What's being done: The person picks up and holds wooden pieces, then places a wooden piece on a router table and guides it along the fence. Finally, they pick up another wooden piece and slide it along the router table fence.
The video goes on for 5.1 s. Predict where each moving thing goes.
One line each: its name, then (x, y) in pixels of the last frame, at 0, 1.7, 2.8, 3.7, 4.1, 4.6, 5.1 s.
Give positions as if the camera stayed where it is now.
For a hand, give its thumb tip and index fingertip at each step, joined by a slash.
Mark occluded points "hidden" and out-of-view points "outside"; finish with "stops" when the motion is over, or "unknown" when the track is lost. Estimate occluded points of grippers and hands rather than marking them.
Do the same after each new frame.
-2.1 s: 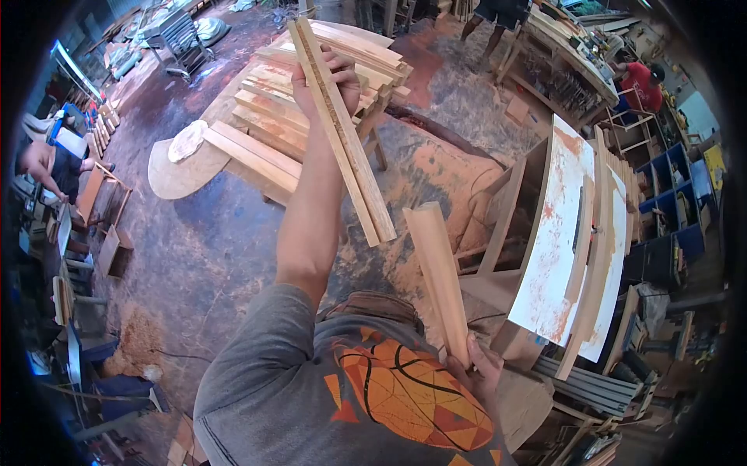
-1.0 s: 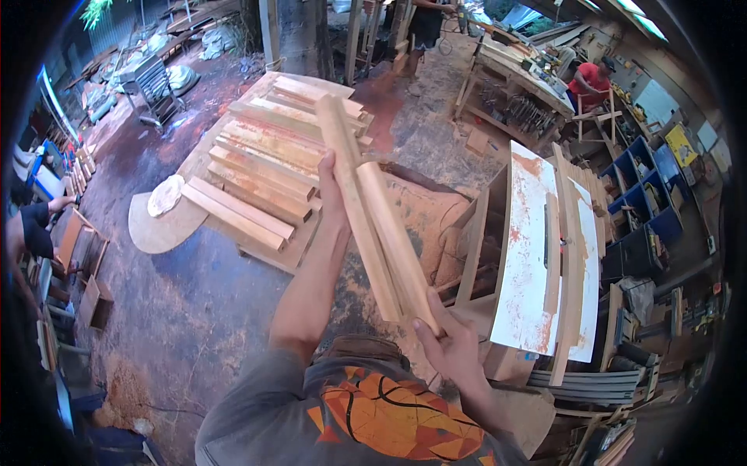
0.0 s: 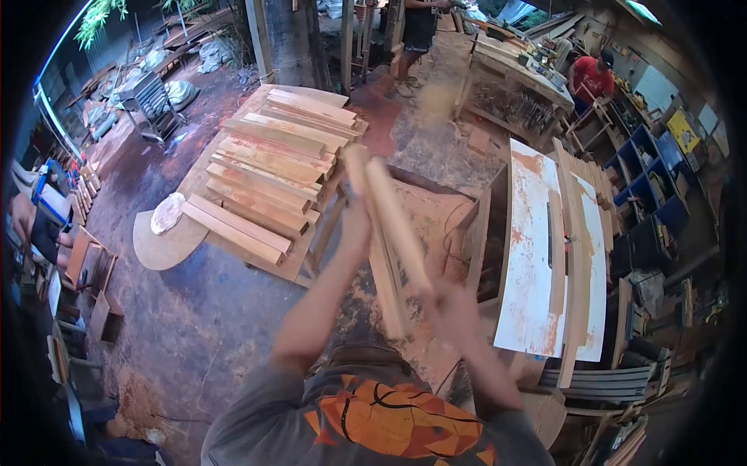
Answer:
grooved pale wooden strip: (378, 250) (377, 217) (370, 207) (397, 235) (395, 228) (426, 223) (380, 220)
rounded pinkish wooden molding: (400, 231) (439, 320) (474, 320) (419, 227) (413, 218) (437, 200) (403, 207)
left hand: (354, 188)/(373, 199) (352, 184)/(359, 176) (333, 152)/(353, 156) (394, 206)/(393, 206) (394, 202)/(388, 203) (435, 218)/(418, 208) (395, 221)/(375, 202)
right hand: (421, 291)/(431, 262) (439, 398)/(462, 367) (465, 389)/(486, 360) (427, 264)/(435, 242) (423, 247)/(421, 223) (444, 246)/(441, 223) (407, 259)/(405, 240)

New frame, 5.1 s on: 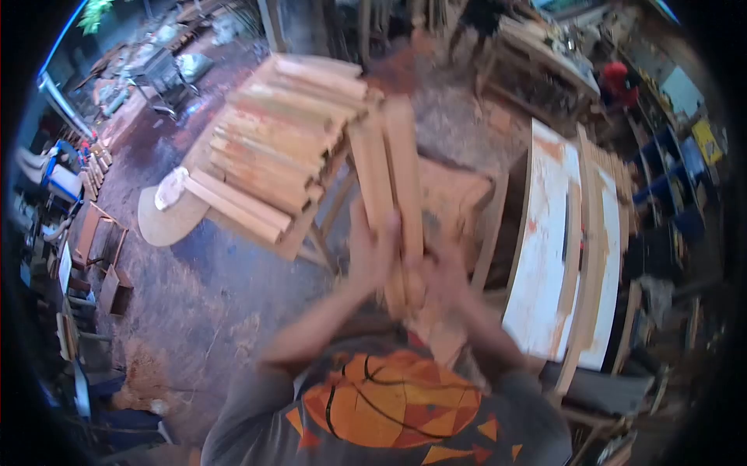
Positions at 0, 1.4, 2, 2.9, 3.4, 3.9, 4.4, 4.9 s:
grooved pale wooden strip: (378, 207) (388, 212) (404, 263) (379, 248) (369, 286) (324, 234) (350, 249) (353, 250)
rounded pinkish wooden molding: (407, 192) (420, 236) (427, 238) (383, 317) (395, 282) (343, 352) (368, 357) (356, 356)
left hand: (394, 210)/(375, 186) (396, 148)/(414, 152) (410, 253)/(420, 247) (379, 254)/(386, 235) (368, 289)/(378, 264) (318, 218)/(337, 224) (348, 221)/(363, 231) (352, 217)/(366, 224)
right hand: (407, 250)/(407, 229) (410, 217)/(413, 216) (423, 226)/(427, 220) (377, 314)/(384, 300) (391, 276)/(399, 263) (339, 356)/(368, 312) (366, 359)/(400, 319) (353, 356)/(380, 312)

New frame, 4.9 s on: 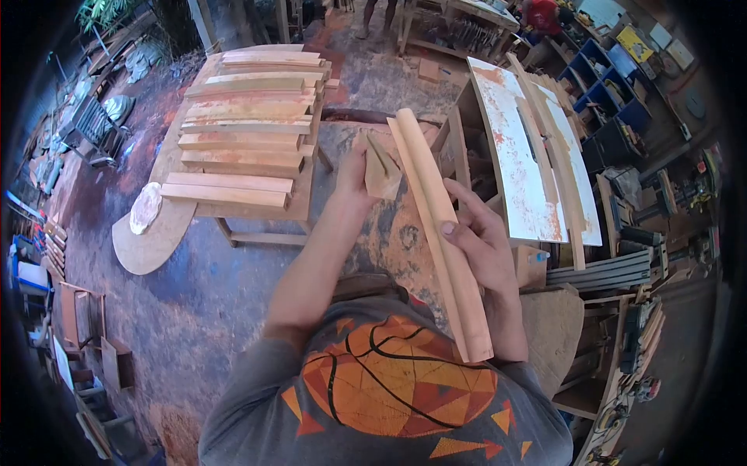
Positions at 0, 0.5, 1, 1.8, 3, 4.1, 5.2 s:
grooved pale wooden strip: (381, 168) (383, 167) (383, 167) (379, 144) (387, 152) (487, 201) (566, 231)
rounded pinkish wooden molding: (444, 233) (439, 237) (443, 241) (468, 214) (482, 192) (554, 289) (598, 281)
left hand: (371, 138)/(387, 139) (375, 137)/(394, 132) (372, 139)/(394, 135) (368, 124)/(394, 132) (403, 178)/(390, 147) (505, 224)/(490, 196) (570, 240)/(563, 225)
right hand: (445, 228)/(447, 184) (441, 231)/(441, 189) (441, 232)/(441, 193) (472, 228)/(479, 181) (486, 224)/(491, 183) (551, 307)/(563, 286) (587, 308)/(596, 300)

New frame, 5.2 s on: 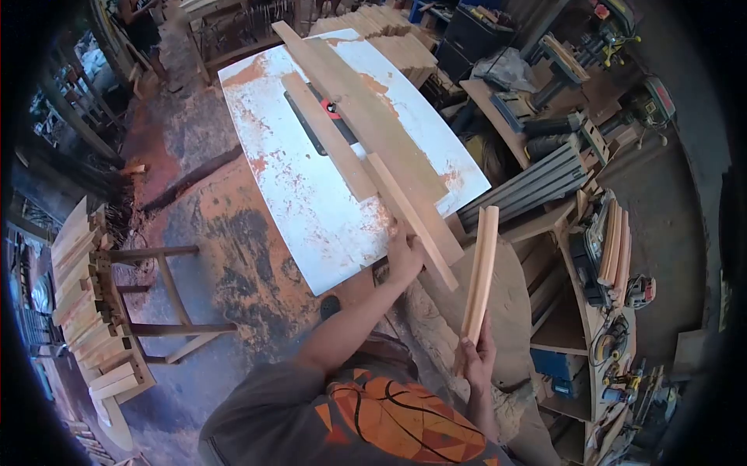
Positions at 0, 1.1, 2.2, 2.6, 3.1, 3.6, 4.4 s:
grooved pale wooden strip: (411, 219) (394, 201) (382, 179) (382, 179) (382, 179) (382, 179) (394, 199)
rounded pinkish wooden molding: (479, 285) (466, 285) (404, 226) (401, 228) (407, 226) (412, 224) (484, 310)
left hand: (416, 238)/(397, 219) (399, 210)/(386, 202) (333, 168)/(334, 165) (339, 167)/(341, 165) (340, 174)/(341, 171) (276, 209)/(276, 206) (420, 248)/(392, 201)
right hand: (466, 339)/(486, 312) (483, 339)/(489, 311) (396, 285)/(416, 257) (392, 291)/(415, 265) (405, 288)/(423, 262) (425, 293)/(435, 262) (515, 362)/(516, 345)

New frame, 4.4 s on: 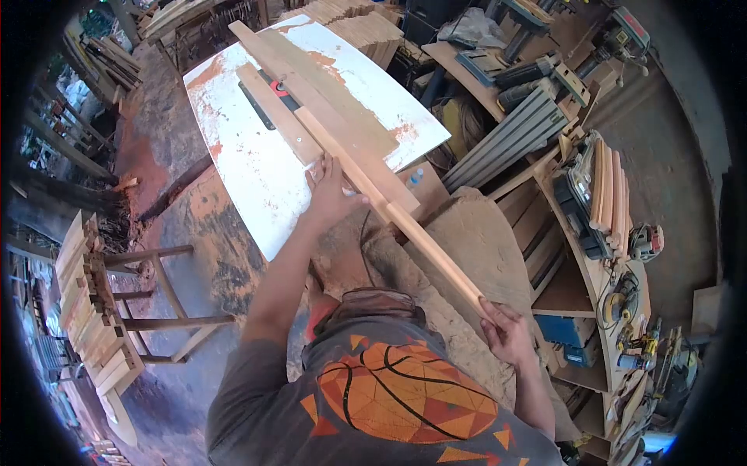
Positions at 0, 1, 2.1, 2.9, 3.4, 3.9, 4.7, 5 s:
grooved pale wooden strip: (341, 158) hidden hidden (302, 113) (297, 105) (292, 98) (284, 89) (281, 86)
rounded pinkish wooden molding: (439, 259) (425, 232) (386, 187) (370, 167) (350, 152) (330, 135) (319, 120) (312, 116)
right hand: (486, 321)/(484, 299) (484, 289)/(473, 261) (451, 242)/(437, 214) (430, 224)/(413, 189) (402, 200)/(387, 169) (377, 172)/(365, 148) (362, 155)/(352, 134) (356, 148)/(347, 127)

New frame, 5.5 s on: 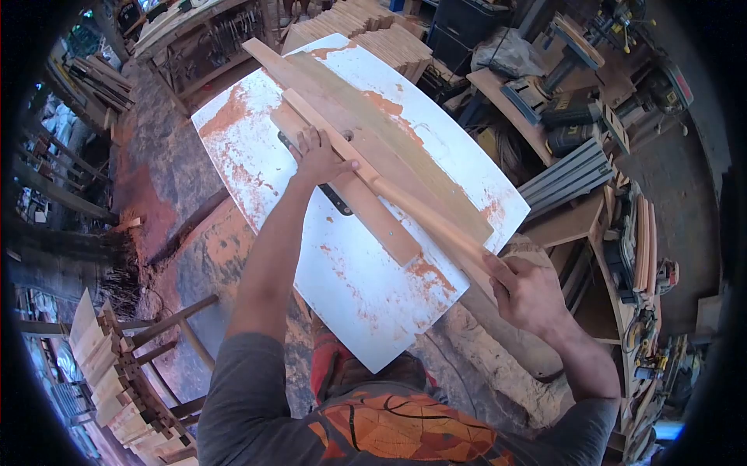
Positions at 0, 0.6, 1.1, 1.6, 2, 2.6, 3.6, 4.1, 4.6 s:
grooved pale wooden strip: (328, 131) (317, 120) (309, 114) (298, 102) (278, 85) (274, 81) (398, 176) (442, 261) (421, 234)
rounded pinkish wooden molding: (435, 224) (415, 198) (399, 182) (377, 159) (326, 115) (399, 177) (554, 271) (556, 350) (525, 314)
right hand: (500, 284)/(493, 258) (479, 254)/(469, 228) (464, 244)/(452, 212) (438, 213)/(427, 186) (369, 155)/(360, 133) (422, 265)/(429, 231) (529, 356)/(540, 337) (534, 398)/(542, 385) (523, 379)/(530, 363)

